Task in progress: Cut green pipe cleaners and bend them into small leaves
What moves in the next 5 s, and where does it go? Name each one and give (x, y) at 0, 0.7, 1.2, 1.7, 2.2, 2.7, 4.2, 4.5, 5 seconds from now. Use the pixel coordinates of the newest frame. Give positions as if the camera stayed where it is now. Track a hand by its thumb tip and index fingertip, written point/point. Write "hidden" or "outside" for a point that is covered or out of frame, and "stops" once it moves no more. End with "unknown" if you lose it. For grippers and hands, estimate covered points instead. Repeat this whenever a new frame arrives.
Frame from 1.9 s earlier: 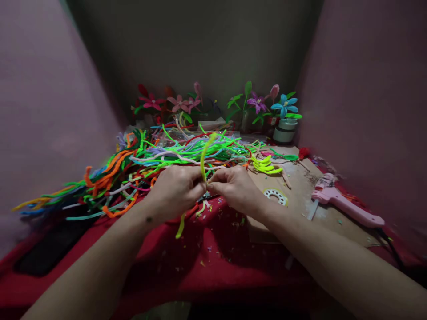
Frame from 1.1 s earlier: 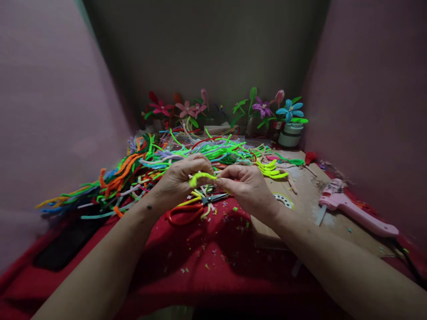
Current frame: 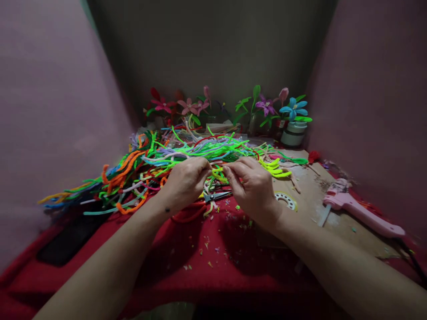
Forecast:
neon yellow-green pipe cleaner: (218, 171) (217, 185) (219, 182) (211, 177) (207, 177) (214, 185) (221, 180) (221, 181) (220, 185)
left hand: (212, 172)/(212, 178) (216, 172)/(213, 176) (222, 170)/(218, 178) (214, 163)/(206, 175) (206, 158)/(199, 171) (222, 172)/(213, 181) (220, 187)/(222, 186) (223, 187)/(221, 192) (222, 194)/(224, 195)
right hand: (225, 169)/(221, 174) (213, 182)/(220, 191) (212, 184)/(213, 192) (207, 186)/(211, 198) (211, 187)/(211, 198) (215, 184)/(218, 188) (224, 184)/(226, 191) (224, 186)/(226, 191) (220, 192)/(223, 197)

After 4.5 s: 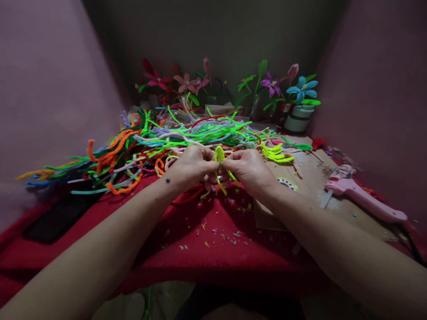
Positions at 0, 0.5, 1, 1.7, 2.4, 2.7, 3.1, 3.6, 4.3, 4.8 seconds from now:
neon yellow-green pipe cleaner: (220, 162) (218, 166) (218, 165) (223, 159) (240, 150) (237, 150) (231, 150) (226, 152) stops
left hand: (222, 169)/(220, 173) (221, 176)/(222, 176) (214, 178)/(217, 178) (229, 173)/(229, 172) (231, 165)/(237, 165) (233, 166)/(238, 167) (223, 162)/(226, 166) (220, 166)/(220, 168) (228, 159)/(219, 163) (226, 164)/(221, 166)
right hand: (223, 167)/(225, 172) (218, 174)/(222, 178) (216, 167)/(223, 172) (217, 159)/(224, 161) (236, 141)/(242, 143) (232, 145)/(239, 151) (227, 149)/(233, 158) (222, 155)/(225, 160) (224, 148)/(226, 153) (223, 155)/(226, 158)

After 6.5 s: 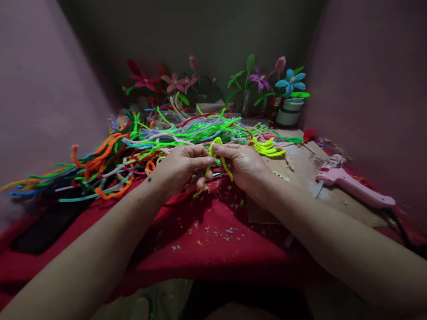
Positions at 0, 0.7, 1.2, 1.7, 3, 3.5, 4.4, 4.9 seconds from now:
neon yellow-green pipe cleaner: (216, 151) (200, 140) (205, 144) (207, 146) (212, 152) (211, 155) (213, 159) (209, 152)
left hand: (218, 162)/(214, 164) (204, 147)/(196, 153) (210, 157)/(202, 162) (213, 159)/(207, 157) (212, 165)/(207, 167) (203, 173)/(199, 176) (217, 171)/(201, 175) (215, 161)/(205, 168)
right hand: (210, 144)/(214, 150) (202, 159)/(211, 170) (210, 145)/(216, 150) (206, 154)/(212, 160) (209, 141)/(219, 149) (210, 144)/(219, 150) (210, 141)/(220, 152) (209, 141)/(210, 151)

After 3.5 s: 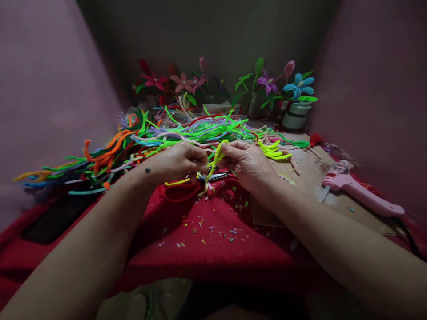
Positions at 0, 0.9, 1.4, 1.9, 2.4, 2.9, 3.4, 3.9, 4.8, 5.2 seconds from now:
neon yellow-green pipe cleaner: (219, 155) (221, 159) (217, 152) (211, 157) (209, 159) (209, 158) (208, 152) stops
left hand: (210, 172)/(206, 175) (224, 171)/(209, 174) (223, 161)/(213, 167) (213, 147)/(214, 145) (214, 144)/(208, 154) (212, 149)/(208, 156) (215, 151)/(210, 157) (219, 152)/(206, 162) (210, 152)/(198, 162) (212, 155)/(201, 165)
right hand: (219, 144)/(227, 150) (219, 140)/(228, 152) (219, 141)/(219, 151) (205, 157)/(214, 170) (203, 164)/(215, 176) (208, 162)/(209, 172) (207, 157)/(212, 164) (216, 161)/(215, 169) (211, 163)/(213, 167) (213, 166)/(216, 170)

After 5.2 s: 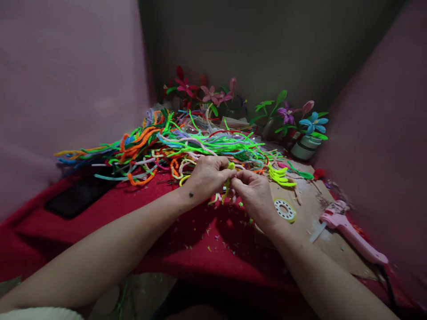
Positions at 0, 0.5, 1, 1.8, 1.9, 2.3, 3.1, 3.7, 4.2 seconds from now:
left hand: (233, 172)/(223, 180) (233, 172)/(227, 181) (234, 171)/(233, 176) (239, 173)/(236, 176) (240, 175)/(238, 177) (235, 175)/(235, 180) (232, 184)/(228, 188) (232, 171)/(231, 174) (238, 171)/(238, 171)
right hand: (231, 181)/(233, 186) (233, 180)/(231, 184) (231, 177)/(234, 181) (227, 184)/(229, 187) (226, 186)/(228, 187) (225, 186)/(224, 186) (232, 173)/(235, 183) (233, 174)/(237, 184) (227, 181)/(229, 193)

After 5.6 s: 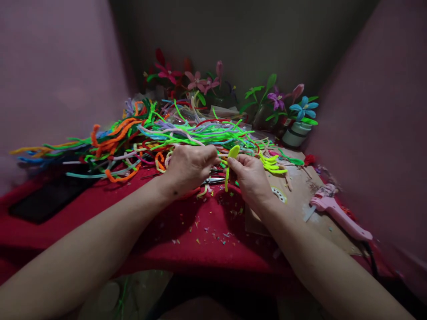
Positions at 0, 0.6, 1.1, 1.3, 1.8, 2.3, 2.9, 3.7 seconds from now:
neon yellow-green pipe cleaner: (232, 156) (237, 153) (241, 153) (245, 151) (248, 148) (248, 150) (234, 159) (227, 163)
left hand: (216, 160)/(212, 167) (239, 169)/(227, 174) (239, 173)/(230, 176) (240, 176)/(231, 180) (236, 174)/(227, 175) (236, 173)/(233, 170) (232, 166)/(233, 162) (225, 154)/(228, 153)
right hand: (225, 158)/(231, 168) (232, 155)/(234, 163) (235, 151)/(237, 162) (240, 149)/(240, 160) (243, 145)/(245, 154) (245, 141)/(247, 151) (227, 164)/(226, 162) (236, 151)/(246, 135)

